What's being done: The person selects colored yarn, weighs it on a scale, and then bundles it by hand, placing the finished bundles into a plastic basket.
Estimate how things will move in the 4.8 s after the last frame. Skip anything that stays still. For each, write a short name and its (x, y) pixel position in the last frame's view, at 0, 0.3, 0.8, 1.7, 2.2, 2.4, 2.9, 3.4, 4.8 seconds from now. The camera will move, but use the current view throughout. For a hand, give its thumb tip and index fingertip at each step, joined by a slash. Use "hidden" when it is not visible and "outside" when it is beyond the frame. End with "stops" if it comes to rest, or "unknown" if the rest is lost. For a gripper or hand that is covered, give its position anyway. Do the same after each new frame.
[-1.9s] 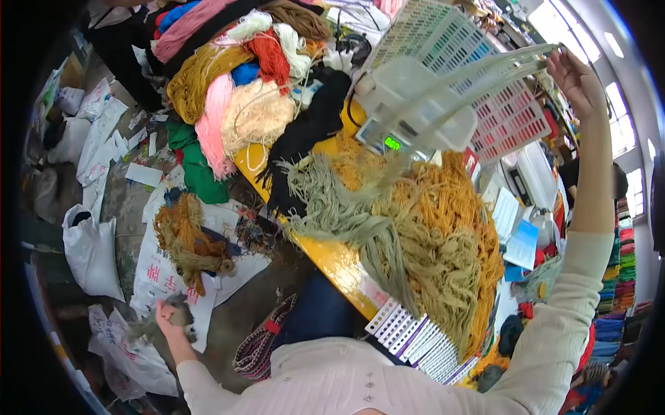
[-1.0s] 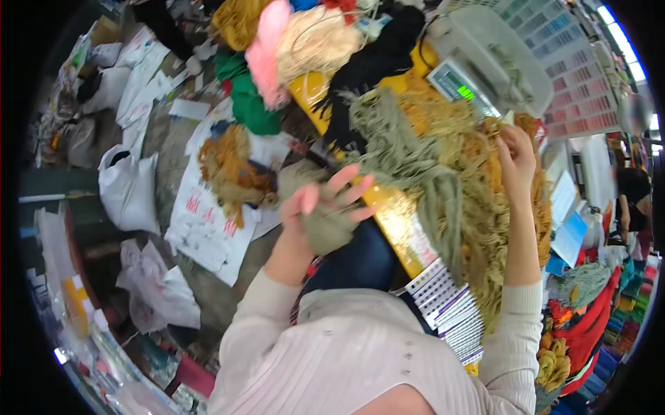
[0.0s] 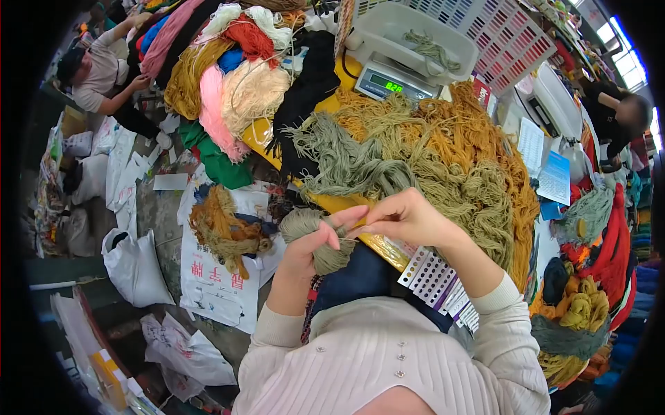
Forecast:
large sage-green yarn skein: (320, 241) (304, 236) (332, 224) (271, 235) (248, 256) (266, 261) (278, 254) (271, 275) (356, 262)
small sage-green yarn bundle: (431, 50) (431, 50) (431, 50) (431, 50) (431, 50) (431, 50) (429, 49) (333, 192) hidden
left hand: (321, 226)/(336, 249) (279, 211)/(291, 230) (318, 195)/(373, 188) (239, 239)/(242, 248) (245, 260)/(253, 272) (249, 265)/(256, 276) (255, 260)/(260, 271) (251, 249)/(261, 267) (320, 237)/(387, 227)
right hand: (372, 231)/(372, 229) (375, 255)/(374, 251) (370, 220)/(367, 214) (438, 98)/(439, 97) (419, 89)/(421, 92) (422, 98)/(423, 99) (446, 80)/(446, 79) (344, 293)/(339, 291) (395, 249)/(389, 250)

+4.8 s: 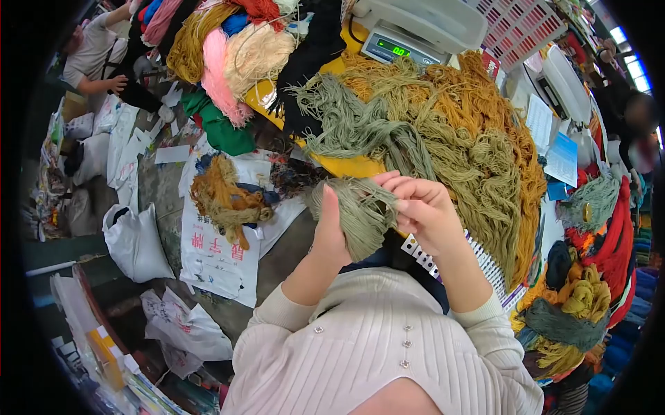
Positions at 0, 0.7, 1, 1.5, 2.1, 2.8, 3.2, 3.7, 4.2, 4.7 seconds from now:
large sage-green yarn skein: (359, 213) (339, 202) (252, 213) (218, 264) (261, 240) (325, 163) (338, 176) (330, 176) (296, 199) (324, 214)
small sage-green yarn bundle: hidden (376, 178) (411, 137) (423, 67) (434, 2) (436, 17) (436, 17) (436, 17) (395, 75) hidden
left hand: (320, 181)/(393, 177) (338, 176)/(363, 184) (206, 214)/(206, 225) (194, 280)/(195, 279) (234, 234)/(238, 239) (349, 151)/(366, 148) (353, 159)/(379, 157) (347, 161)/(364, 160) (255, 180)/(267, 196) (292, 177)/(304, 199)
right hand: (401, 199)/(395, 200) (395, 192)/(390, 196) (502, 107)/(498, 105) outside (462, 1)/(464, 6) (378, 154)/(373, 152) (374, 171)/(368, 170) (397, 136)/(391, 131) (370, 172)/(374, 171) (367, 163)/(365, 165)

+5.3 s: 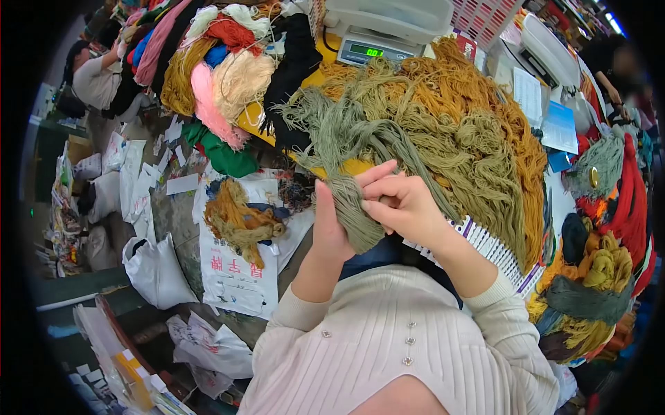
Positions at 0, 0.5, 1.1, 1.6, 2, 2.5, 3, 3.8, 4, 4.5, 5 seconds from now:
large sage-green yarn skein: (353, 213) (342, 213) (329, 212) (320, 207) (282, 219) (243, 276) (253, 282) (281, 189) (305, 179) (316, 178) (310, 177)
small sage-green yarn bundle: hidden hidden hidden hidden (352, 195) (426, 108) outside (386, 11) stops
left hand: (310, 178)/(385, 166) (349, 197)/(375, 182) (347, 196)/(364, 182) (343, 193)/(354, 183) (243, 199)/(242, 208) (208, 311)/(208, 309) (233, 277)/(236, 278) (296, 191)/(304, 195) (318, 163)/(330, 158) (319, 163)/(345, 158) (311, 156)/(342, 149)
right hand: (372, 204)/(367, 203) (386, 198)/(376, 200) (367, 205)/(360, 203) (358, 197)/(353, 195) (376, 177)/(376, 183) outside unknown

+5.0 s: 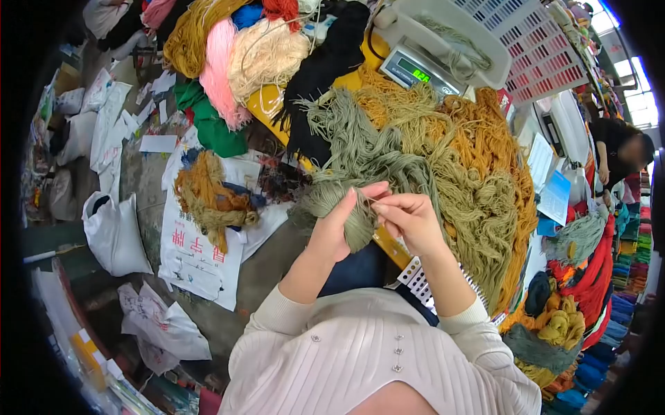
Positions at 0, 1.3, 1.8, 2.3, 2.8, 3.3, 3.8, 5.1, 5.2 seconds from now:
large sage-green yarn skein: (341, 211) (368, 294) (405, 310) (402, 299) (411, 302) (431, 305) (344, 229) (441, 260) (442, 261)
small sage-green yarn bundle: hidden hidden hidden hidden hidden (451, 306) (518, 319) (518, 309) (518, 310)
left hand: (349, 189)/(382, 187) (377, 272)/(383, 281) (426, 310)/(427, 307) (418, 304)/(416, 305) (426, 307)/(422, 308) (439, 311)/(435, 317) (344, 169)/(353, 181) (461, 276)/(459, 278) (462, 276)/(459, 277)
right hand: (382, 208)/(376, 207) (405, 307)/(399, 282) (441, 334)/(441, 312) (440, 334)/(435, 318) (444, 334)/(440, 314) (452, 332)/(445, 329) (566, 362)/(566, 360) (475, 290)/(476, 290) (475, 289)/(475, 289)

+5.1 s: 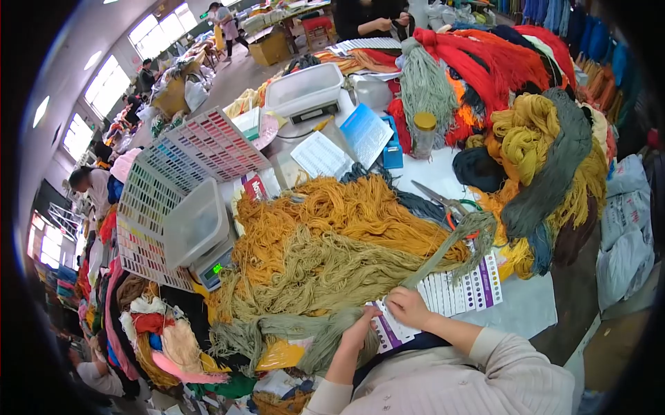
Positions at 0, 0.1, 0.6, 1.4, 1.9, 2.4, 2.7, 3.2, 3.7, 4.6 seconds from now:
large sage-green yarn skein: (338, 330) (339, 329) (341, 331) (339, 334) (332, 328) (349, 325) (346, 322) (337, 323) (344, 336) (328, 343)
small sage-green yarn bundle: (457, 237) (458, 237) (459, 237) (453, 243) (443, 246) (441, 247) (440, 256) (439, 260) (429, 270) (367, 309)
left hand: (372, 310)/(377, 310) (372, 310)/(377, 309) (373, 311)/(377, 310) (371, 308)/(379, 313) (359, 315)/(364, 314) (379, 314)/(381, 317) (377, 309)/(379, 311) (360, 310)/(362, 311) (349, 315)/(356, 309) (307, 309)/(310, 317)
right hand: (390, 303)/(391, 302) (390, 303)/(391, 302) (390, 305)/(390, 303) (389, 304)/(391, 303) (388, 301)/(388, 300) (392, 305)/(390, 298) (385, 323)/(382, 302) (387, 314)/(385, 302) stops

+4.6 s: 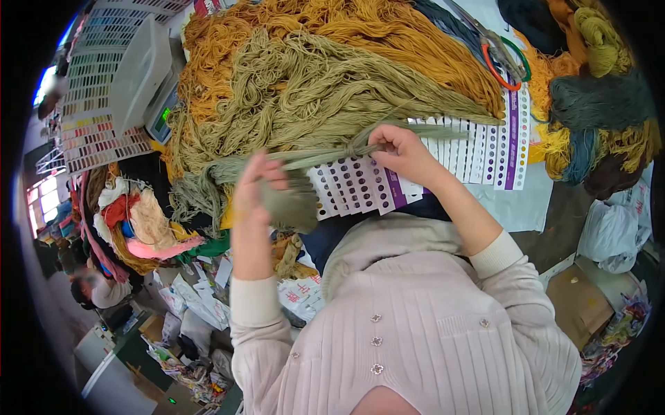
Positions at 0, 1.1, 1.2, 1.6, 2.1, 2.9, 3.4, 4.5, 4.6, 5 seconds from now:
large sage-green yarn skein: (289, 202) (224, 218) (199, 218) (275, 238) (278, 235) (291, 199) (315, 179) (318, 198) (268, 212) (288, 203)
small sage-green yarn bundle: (348, 151) (276, 169) (270, 162) hidden hidden hidden hidden hidden hidden hidden
small sage-green yarn bundle: hidden hidden hidden hidden hidden (390, 184) (406, 172) (422, 154) (436, 153) (516, 72)
left hand: (257, 151)/(264, 163) (181, 179)/(187, 179) (154, 188)/(160, 183) (243, 201)/(258, 225) (249, 201)/(267, 224) (319, 182)/(336, 172) (375, 172)/(377, 174) (295, 164)/(311, 162) (215, 200)/(218, 203) (287, 167)/(296, 164)
right hand: (377, 155)/(371, 146) (363, 161)/(360, 140) (362, 161)/(360, 140) (331, 185)/(324, 187) (327, 201)/(323, 200) (429, 153)/(416, 178) (427, 184)/(424, 175) (497, 127)/(491, 133) (575, 95)/(574, 100) (465, 104)/(460, 101)

